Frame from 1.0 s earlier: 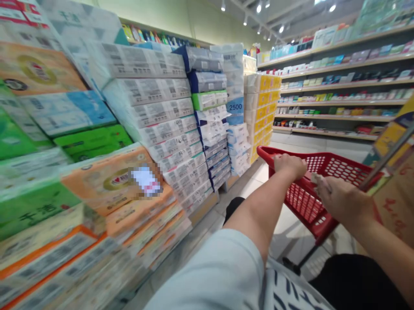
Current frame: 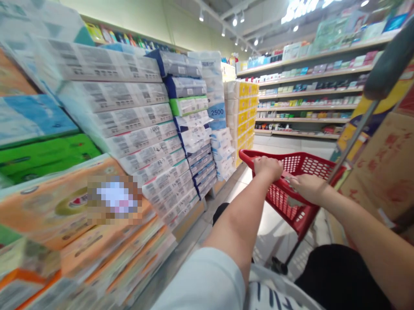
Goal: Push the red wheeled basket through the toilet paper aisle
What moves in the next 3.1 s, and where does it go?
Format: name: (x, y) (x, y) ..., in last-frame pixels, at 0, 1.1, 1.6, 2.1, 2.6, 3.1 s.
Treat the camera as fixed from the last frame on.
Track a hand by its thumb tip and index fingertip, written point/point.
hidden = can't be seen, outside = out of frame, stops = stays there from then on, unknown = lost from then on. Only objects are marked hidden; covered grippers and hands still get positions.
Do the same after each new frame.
crumpled white wipe: (288, 180) (305, 189) (310, 184) (304, 187) stops
right hand: (290, 187)/(293, 187) (310, 193)/(305, 186) (315, 186)/(308, 191) (311, 195)/(303, 186) (310, 192)/(303, 187) (306, 192)/(298, 186)

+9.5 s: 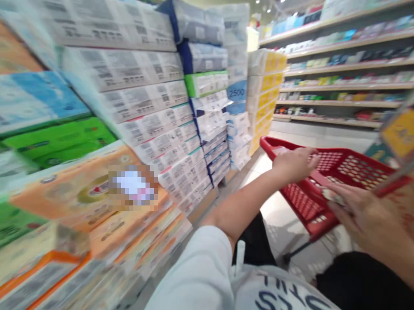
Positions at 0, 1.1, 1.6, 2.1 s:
red wheeled shopping basket: (323, 185) (407, 207) outside outside
crumpled white wipe: (332, 197) (349, 199) (398, 216) outside
left hand: (318, 157)/(314, 153) (336, 159)/(326, 160) (365, 192)/(347, 192) unknown
right hand: (332, 206)/(327, 190) (372, 216)/(364, 194) outside outside

